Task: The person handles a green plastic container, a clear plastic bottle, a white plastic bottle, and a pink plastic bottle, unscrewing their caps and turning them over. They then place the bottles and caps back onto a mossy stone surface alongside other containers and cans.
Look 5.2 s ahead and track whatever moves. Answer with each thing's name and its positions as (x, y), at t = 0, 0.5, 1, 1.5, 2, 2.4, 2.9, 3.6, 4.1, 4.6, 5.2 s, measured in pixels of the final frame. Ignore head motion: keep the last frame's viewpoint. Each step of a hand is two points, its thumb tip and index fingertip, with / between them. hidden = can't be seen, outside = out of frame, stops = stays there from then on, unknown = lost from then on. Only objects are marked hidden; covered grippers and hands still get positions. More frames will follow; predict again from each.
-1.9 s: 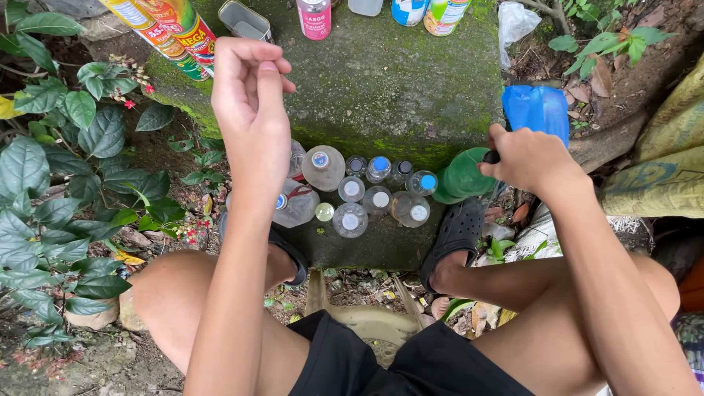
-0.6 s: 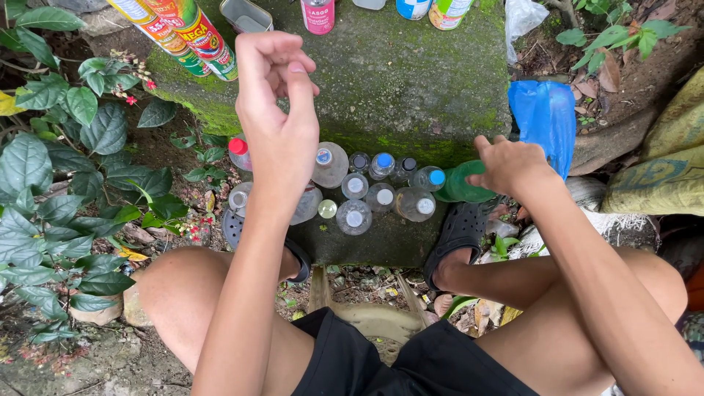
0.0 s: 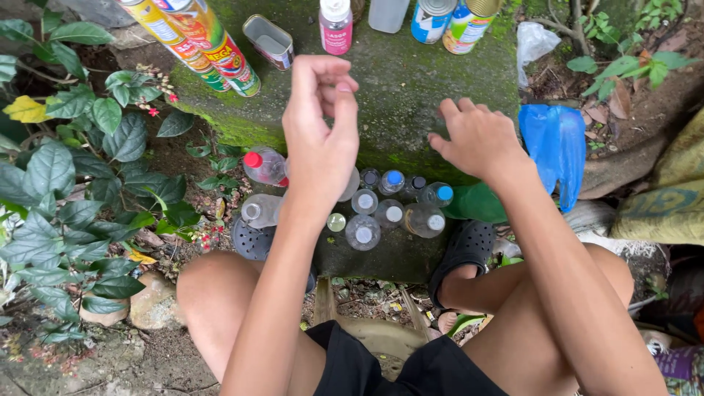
large frosted plastic bottle: (388, 11) (388, 11) outside (413, 104) (462, 57) (440, 4) outside (501, 41) (501, 49) (474, 96) (391, 108)
white screw cap: hidden outside outside (547, 27) (575, 42) (568, 49) (584, 42) (577, 53) (585, 38) (505, 86) (463, 118)
left hand: (345, 89)/(343, 69) (336, 98)/(325, 83) (342, 132)/(329, 118) (357, 177)/(329, 84) (385, 153)/(341, 49) (354, 88)/(302, 11) (321, 56)/(314, 35) (392, 131)/(368, 31) (388, 132)/(374, 41) (386, 133)/(357, 53) (425, 150)/(427, 93)
right hand: (433, 141)/(450, 115) (432, 11)/outside outside (550, 15)/(552, 13) (586, 28)/(555, 27) (582, 25)/(537, 36) (598, 33)/(558, 42) (588, 58)/(562, 29) (593, 49)/(583, 10) (487, 100)/(499, 67) (447, 139)/(456, 99)

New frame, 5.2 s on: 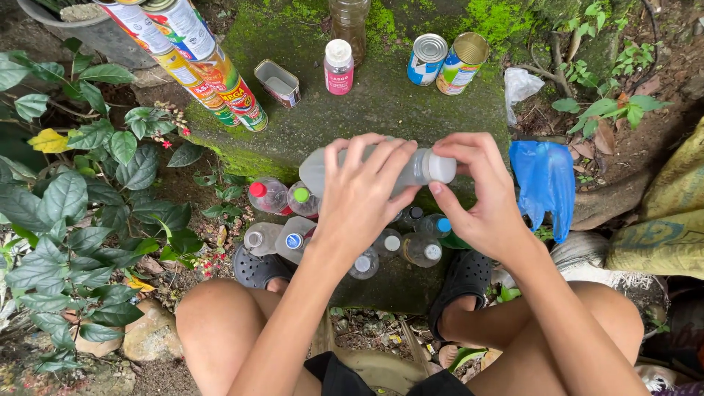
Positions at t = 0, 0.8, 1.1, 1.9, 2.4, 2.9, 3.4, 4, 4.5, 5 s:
large frosted plastic bottle: (368, 171) (348, 166) (345, 167) (347, 167) (354, 148) (409, 144) (429, 162) (498, 262) (457, 236) (376, 140)
white screw cap: (442, 168) (431, 166) (432, 168) (425, 170) (445, 168) (479, 155) (489, 158) (560, 152) (570, 133) (458, 164)
left hand: (412, 192)/(411, 144) (398, 194)/(411, 146) (399, 193)/(412, 147) (395, 197)/(407, 149) (399, 182)/(416, 135) (416, 190)/(413, 155) (447, 216)/(428, 178) (490, 352)/(519, 351) (456, 277)/(464, 267) (413, 178)/(420, 133)
right hand: (431, 184)/(437, 150) (422, 179)/(435, 156) (423, 181)/(435, 161) (429, 200)/(420, 178) (433, 181)/(441, 145) (462, 163)/(476, 130) (474, 166)/(489, 133) (532, 151)/(574, 133) (544, 139)/(608, 116) (435, 180)/(468, 138)

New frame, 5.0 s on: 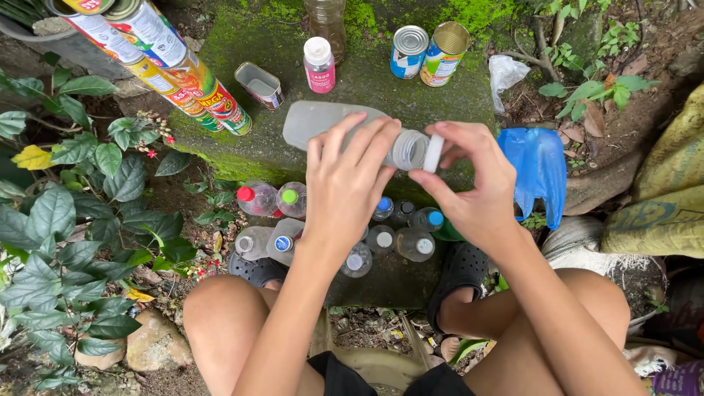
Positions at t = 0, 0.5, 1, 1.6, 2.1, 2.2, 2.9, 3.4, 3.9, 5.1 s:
large frosted plastic bottle: (350, 134) (487, 265) (493, 274) (341, 158) (321, 152) (319, 149) (306, 152) (305, 152) (310, 144) (309, 162)
white screw cap: (433, 153) (592, 111) (571, 106) (469, 137) (423, 149) (423, 148) (399, 163) (402, 167) (413, 177) (402, 167)
left hand: (390, 170)/(392, 125) (484, 358)/(486, 358) (479, 365)/(483, 370) (390, 183)/(387, 133) (379, 174)/(388, 128) (379, 174)/(389, 128) (363, 179)/(382, 137) (362, 186)/(385, 144) (372, 190)/(401, 152) (364, 189)/(385, 144)
right hand: (413, 171)/(440, 127) (610, 127)/(603, 102) (614, 101)/(576, 92) (494, 130)/(465, 115) (413, 167)/(434, 113) (413, 170)/(438, 107) (397, 185)/(396, 152) (396, 186)/(403, 152) (420, 152)/(409, 164) (408, 188)/(407, 154)

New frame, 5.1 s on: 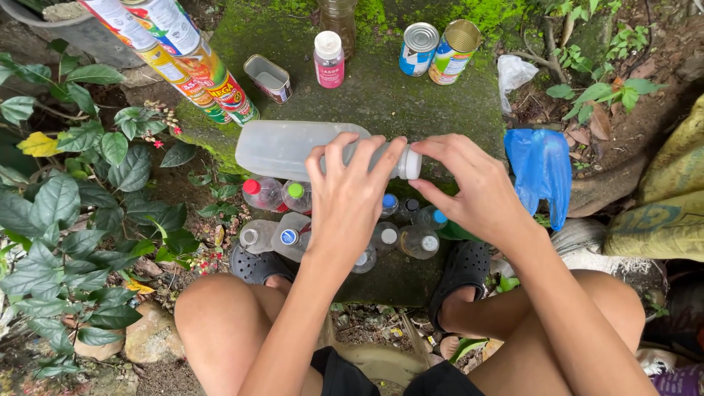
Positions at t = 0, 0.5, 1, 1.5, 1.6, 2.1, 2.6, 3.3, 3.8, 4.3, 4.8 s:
large frosted plastic bottle: (319, 153) (332, 168) (348, 173) (324, 150) (322, 149) (361, 160) (457, 257) (384, 267) (383, 260) (379, 263) (357, 287)
white screw cap: (412, 162) (415, 169) (423, 171) (422, 173) (419, 175) (446, 176) (510, 237) (394, 277) (392, 268) (381, 273) hidden
left hand: (372, 183)/(397, 138) (391, 190)/(401, 144) (405, 193)/(404, 150) (387, 182)/(407, 150) (386, 182)/(407, 151) (418, 192)/(425, 148) (393, 190)/(382, 146) (375, 216)/(365, 175) (375, 220)/(365, 181) (378, 219)/(374, 188) (377, 218)/(374, 189)
right hand: (417, 183)/(418, 148) (416, 191)/(421, 151) (415, 191)/(421, 143) (408, 193)/(429, 156) (407, 194)/(428, 158) (423, 179)/(447, 147) (477, 239)/(493, 214) (394, 290)/(396, 269) (389, 283)/(394, 259) (390, 286)/(387, 259) (384, 303)/(368, 289)

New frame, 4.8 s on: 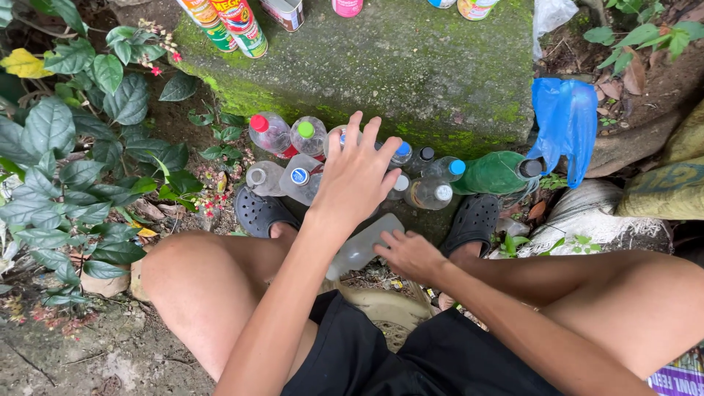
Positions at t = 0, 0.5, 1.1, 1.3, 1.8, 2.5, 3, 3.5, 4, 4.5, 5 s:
large frosted plastic bottle: (364, 246) (369, 256) (374, 251) (391, 232) (397, 233) (386, 238) (370, 239) (370, 237) (373, 235) stops
white screw cap: hidden hidden (355, 252) (380, 227) (406, 241) (395, 247) (368, 246) (367, 244) (373, 242) stops
left hand: (395, 173)/(394, 141) (365, 171)/(352, 134) (365, 199)/(353, 172) (368, 197)/(355, 173) (362, 207)/(358, 178) (358, 205)/(365, 191) (366, 209)/(370, 191) (362, 211)/(364, 181) (357, 209)/(361, 181) (385, 174)/(367, 141) (387, 120)/(367, 89)
right hand: (391, 264)/(376, 249) (361, 278)/(348, 242) (388, 272)/(377, 232) (400, 257)/(395, 218) (408, 253)/(410, 217) (397, 258)/(397, 222) (376, 255)/(377, 221) (377, 257)/(379, 219) (380, 257)/(385, 216) (424, 252)/(420, 233) (477, 65)/(479, 29)

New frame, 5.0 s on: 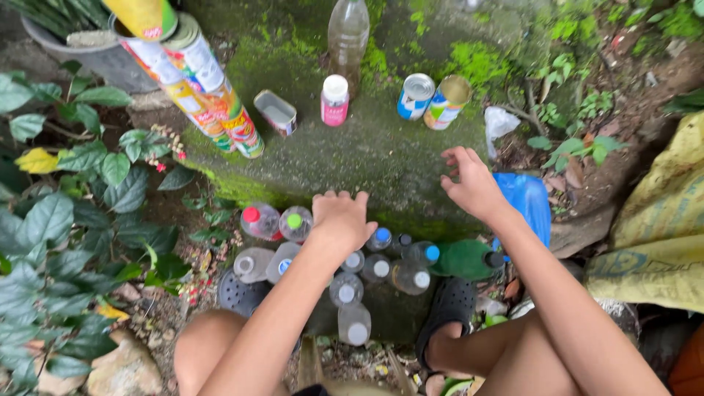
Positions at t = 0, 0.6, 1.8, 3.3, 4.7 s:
small pink-labelled bottle with white lid: (334, 101) (334, 101) (406, 183) (406, 234) (404, 166)
left hand: (375, 226)/(358, 200) (389, 252)/(375, 228) (400, 210)/(397, 157) (420, 235)/(416, 224) (197, 306)/(215, 306)
right hand: (446, 184)/(445, 159) (425, 139)/(435, 121) (438, 167)/(427, 169) (462, 237)/(446, 201) (442, 171)/(439, 149)

